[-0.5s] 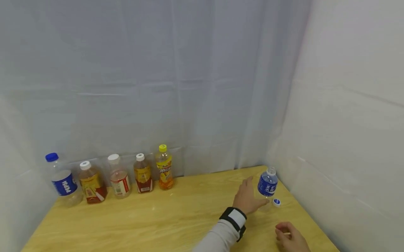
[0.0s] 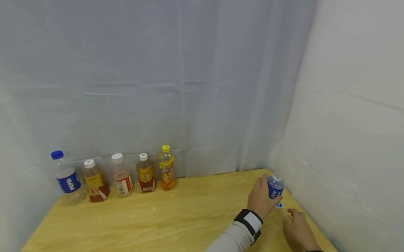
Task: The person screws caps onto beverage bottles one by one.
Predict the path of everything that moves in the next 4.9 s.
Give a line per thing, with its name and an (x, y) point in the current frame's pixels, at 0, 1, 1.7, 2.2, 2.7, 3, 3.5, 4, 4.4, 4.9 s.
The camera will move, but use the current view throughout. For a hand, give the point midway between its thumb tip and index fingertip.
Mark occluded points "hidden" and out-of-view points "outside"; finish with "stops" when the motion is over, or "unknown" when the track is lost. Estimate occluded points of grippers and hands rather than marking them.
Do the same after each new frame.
clear water bottle with blue label: (273, 193) (178, 214) (162, 224) (161, 228) (161, 228) (161, 228) (162, 230) (162, 229) (164, 230) (166, 230)
white bottle cap with blue top: (279, 205) (264, 204) (169, 191) (159, 200) (159, 202) (161, 202) (159, 205) (160, 202) (163, 203) (165, 205)
left hand: (267, 183) (177, 199) (160, 210) (159, 212) (160, 212) (160, 212) (161, 214) (161, 213) (163, 214) (165, 214)
right hand: (279, 211) (253, 202) (162, 190) (151, 198) (150, 200) (149, 200) (151, 202) (151, 200) (154, 202) (156, 202)

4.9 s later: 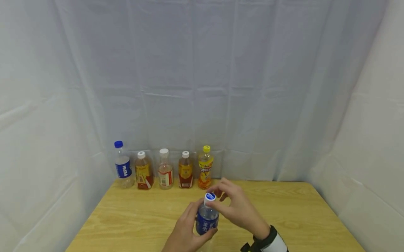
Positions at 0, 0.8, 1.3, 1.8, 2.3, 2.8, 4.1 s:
clear water bottle with blue label: (207, 223) (210, 225) (210, 225) (212, 225) (209, 222) (210, 223) (221, 183)
white bottle cap with blue top: (210, 198) (214, 200) (214, 200) (216, 200) (217, 197) (217, 198) (224, 164)
left hand: (207, 208) (210, 211) (210, 211) (210, 210) (211, 210) (211, 209) (218, 174)
right hand: (201, 195) (203, 196) (205, 196) (205, 197) (205, 194) (204, 195) (230, 193)

